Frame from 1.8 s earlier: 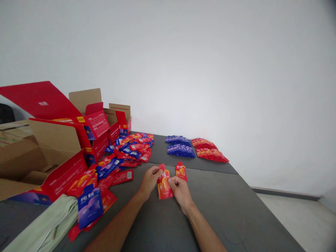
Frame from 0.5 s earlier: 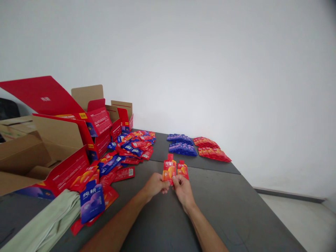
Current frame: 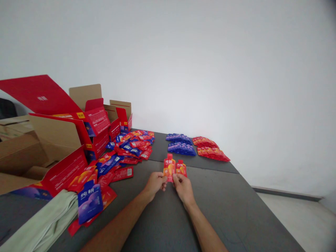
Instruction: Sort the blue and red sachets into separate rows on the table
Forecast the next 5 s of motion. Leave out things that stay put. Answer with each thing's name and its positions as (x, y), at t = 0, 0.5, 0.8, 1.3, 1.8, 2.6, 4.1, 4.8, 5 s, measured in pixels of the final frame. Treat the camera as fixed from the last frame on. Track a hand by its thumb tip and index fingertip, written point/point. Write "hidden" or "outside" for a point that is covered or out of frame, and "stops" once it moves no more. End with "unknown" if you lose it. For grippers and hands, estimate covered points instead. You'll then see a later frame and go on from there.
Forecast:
red sachet with orange fruit print: (170, 169) (176, 168) stops
red sachet with orange fruit print: (122, 174) (122, 174) (122, 174) (122, 174) (122, 174) (136, 170) (166, 168) (166, 169) (162, 177)
left hand: (168, 176)/(167, 180) (175, 173)/(175, 170) (176, 176)/(178, 171) (176, 178)/(181, 173) (174, 179)/(178, 169) (157, 178)/(155, 172) (166, 180)/(166, 177) (169, 180)/(169, 181) (162, 168)/(163, 171)
right hand: (175, 174)/(172, 180) (185, 180)/(181, 172) (183, 179)/(181, 168) (185, 179)/(180, 171) (185, 180)/(181, 170) (172, 184)/(168, 175) (170, 177)/(170, 182) (168, 180)/(167, 184) (165, 186)/(166, 189)

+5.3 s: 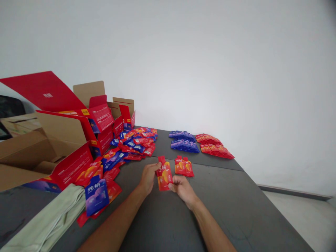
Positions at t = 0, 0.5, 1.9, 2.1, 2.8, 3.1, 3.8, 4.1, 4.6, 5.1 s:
red sachet with orange fruit print: (164, 176) (162, 181) (171, 187) (170, 187) (171, 176) (172, 165) stops
left hand: (162, 163)/(164, 167) (163, 164)/(164, 168) (169, 170)/(168, 177) (169, 170)/(168, 176) (172, 176)/(167, 172) (173, 167)/(169, 163) (173, 167)/(177, 168) (170, 169)/(175, 166) (145, 169)/(145, 164) (139, 168)/(141, 159)
right hand: (169, 186)/(171, 188) (166, 186)/(165, 187) (177, 171)/(174, 177) (176, 172)/(175, 180) (176, 173)/(173, 174) (188, 173)/(185, 166) (185, 175)/(182, 168) (184, 174)/(182, 166) (159, 176)/(156, 169) (152, 175)/(149, 168)

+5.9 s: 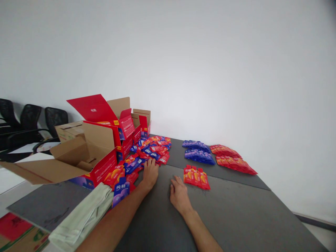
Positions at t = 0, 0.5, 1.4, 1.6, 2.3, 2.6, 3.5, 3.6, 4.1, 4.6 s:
red sachet with orange fruit print: (146, 164) (149, 163) (173, 169) (178, 178) (178, 184) (184, 179) (182, 180) (183, 180) (181, 187) (180, 202)
left hand: (157, 167)/(158, 166) (155, 165)/(157, 164) (172, 169)/(174, 171) (176, 171)/(178, 175) (177, 171)/(178, 177) (184, 184)/(184, 185) (185, 184)/(185, 189) (187, 189)/(187, 190) (182, 178)/(179, 184) (183, 182)/(183, 185)
right hand: (174, 186)/(170, 181) (175, 187)/(172, 183) (180, 186)/(180, 177) (184, 183)/(182, 179) (182, 185)/(181, 192) (184, 185)/(183, 190) (187, 183)/(184, 195) (187, 182)/(185, 195) (186, 184)/(189, 194) (185, 185)/(184, 191)

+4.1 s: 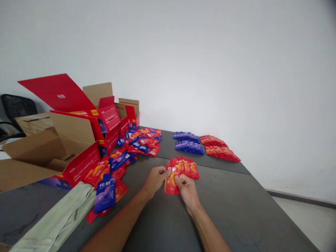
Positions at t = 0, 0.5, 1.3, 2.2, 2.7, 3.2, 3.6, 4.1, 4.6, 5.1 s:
red sachet with orange fruit print: (172, 178) (172, 192) (172, 195) (171, 185) (175, 174) (175, 164) stops
red sachet with orange fruit print: (154, 150) (154, 150) (154, 150) (154, 150) (154, 150) (154, 150) (154, 150) (154, 150) (155, 150) (157, 159)
left hand: (172, 171)/(169, 177) (173, 175)/(173, 178) (173, 171)/(169, 179) (168, 168)/(167, 175) (170, 175)/(167, 169) (169, 165)/(173, 163) (170, 168)/(178, 166) (173, 169)/(179, 166) (161, 160)/(160, 152) (161, 167)/(158, 162)
right hand: (176, 176)/(179, 186) (175, 177)/(174, 184) (178, 176)/(176, 181) (179, 175)/(177, 183) (190, 172)/(187, 170) (187, 177)/(184, 168) (187, 177)/(184, 169) (188, 177)/(186, 169) (179, 174)/(177, 167) (177, 176)/(174, 170)

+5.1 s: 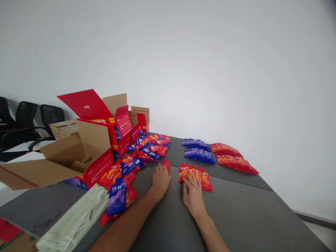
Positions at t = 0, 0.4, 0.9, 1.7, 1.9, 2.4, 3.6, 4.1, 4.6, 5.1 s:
red sachet with orange fruit print: (165, 167) (167, 174) (178, 173) (171, 184) (171, 185) (176, 171) stops
red sachet with orange fruit print: (159, 149) (159, 149) (159, 149) (159, 149) (159, 149) (159, 149) (159, 149) (159, 149) (158, 151) (172, 164)
left hand: (170, 175)/(167, 169) (165, 172)/(165, 176) (181, 184)/(179, 179) (169, 168)/(171, 174) (170, 168)/(170, 174) (175, 176)/(172, 171) (177, 176)/(180, 174) (170, 168)/(172, 166) (158, 155)/(160, 154) (172, 171)/(173, 171)
right hand: (186, 186)/(183, 178) (185, 185)/(180, 180) (183, 182)/(181, 189) (176, 191)/(177, 201) (175, 191)/(176, 200) (192, 182)/(189, 182) (195, 188)/(193, 179) (185, 186)/(182, 176) (179, 186)/(176, 178) (182, 179)/(180, 177)

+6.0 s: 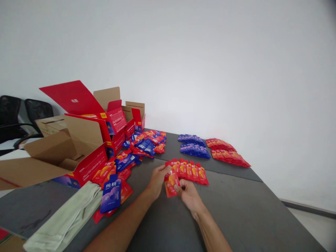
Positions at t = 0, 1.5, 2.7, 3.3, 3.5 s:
red sachet with orange fruit print: (171, 182) (187, 177) (198, 174) (194, 170) (194, 172)
left hand: (172, 168)/(173, 170) (187, 187)/(183, 173) (197, 179)/(200, 176) (187, 177)/(188, 171) (173, 177)/(174, 173)
right hand: (174, 185)/(177, 190) (189, 177)/(189, 177) (205, 184)/(202, 174) (192, 179)/(190, 170) (178, 179)/(175, 171)

